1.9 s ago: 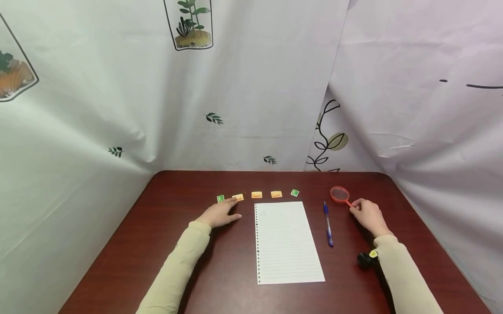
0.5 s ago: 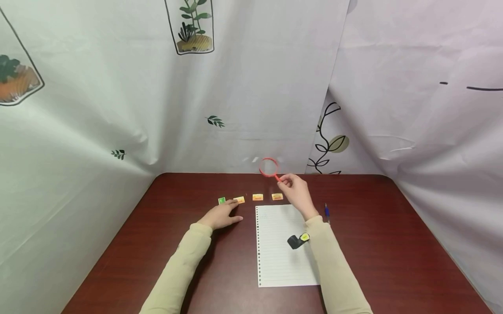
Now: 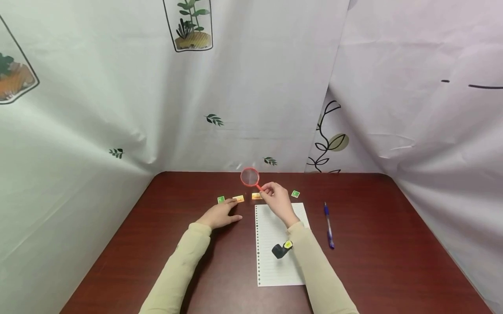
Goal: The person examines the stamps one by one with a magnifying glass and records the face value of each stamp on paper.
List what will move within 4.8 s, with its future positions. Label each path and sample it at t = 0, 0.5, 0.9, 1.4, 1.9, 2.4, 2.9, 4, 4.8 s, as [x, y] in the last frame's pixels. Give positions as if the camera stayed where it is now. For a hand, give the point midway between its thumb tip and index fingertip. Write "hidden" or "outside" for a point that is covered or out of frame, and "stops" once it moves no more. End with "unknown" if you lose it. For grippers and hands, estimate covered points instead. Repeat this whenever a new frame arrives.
red magnifying glass: [253, 181] [248, 192] [246, 195] [245, 198] [245, 198] [246, 194] [261, 186] [317, 185] [345, 197]
right hand: [258, 193] [253, 203] [252, 206] [251, 209] [250, 209] [253, 204] [267, 197] [325, 197] [354, 211]

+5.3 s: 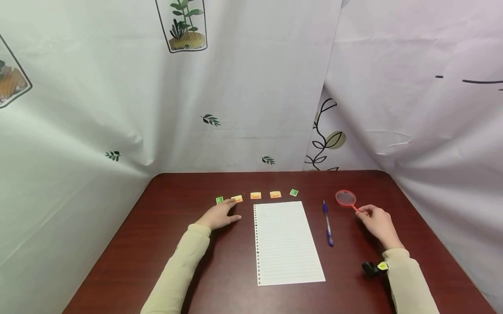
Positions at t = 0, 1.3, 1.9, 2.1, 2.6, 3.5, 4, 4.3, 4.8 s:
right hand: [358, 215] [358, 222] [358, 222] [357, 221] [357, 221] [350, 211] [335, 212] [329, 214] [324, 213]

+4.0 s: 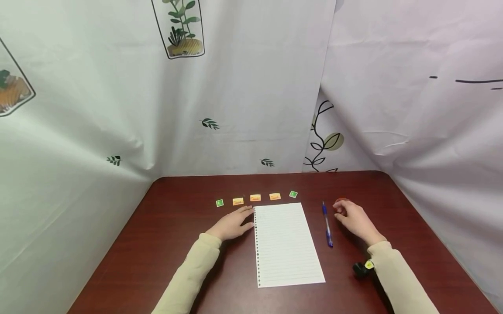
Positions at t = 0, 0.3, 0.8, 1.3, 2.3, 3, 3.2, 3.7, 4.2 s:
blue ballpoint pen: [327, 224] [327, 224] [326, 224] [316, 223] [300, 214] [293, 209] [292, 206] [289, 196] [292, 188]
right hand: [334, 213] [328, 215] [323, 213] [315, 212] [310, 212] [307, 214] [305, 212] [300, 209] [297, 205]

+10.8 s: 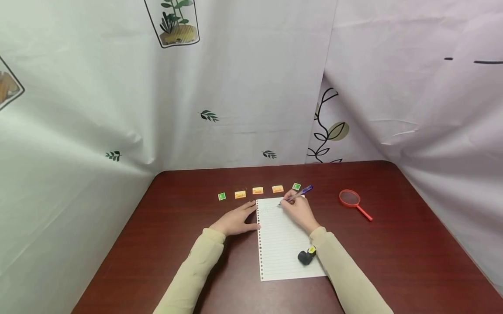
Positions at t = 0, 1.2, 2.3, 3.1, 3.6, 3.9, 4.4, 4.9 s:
blue ballpoint pen: [295, 195] [297, 194] [297, 194] [298, 193] [299, 193] [299, 194] [302, 195] [317, 193]
right hand: [281, 203] [282, 203] [282, 202] [282, 201] [283, 200] [281, 198] [287, 194] [302, 191]

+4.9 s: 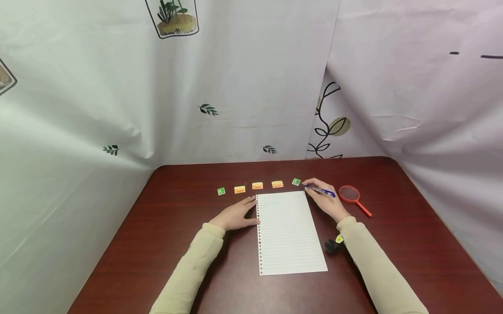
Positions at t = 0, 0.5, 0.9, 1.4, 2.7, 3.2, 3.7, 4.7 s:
blue ballpoint pen: [317, 189] [326, 193] [332, 197] [333, 206] [323, 211] stops
right hand: [302, 188] [313, 188] [319, 191] [324, 197] [322, 200] [325, 199] [341, 193] [358, 209]

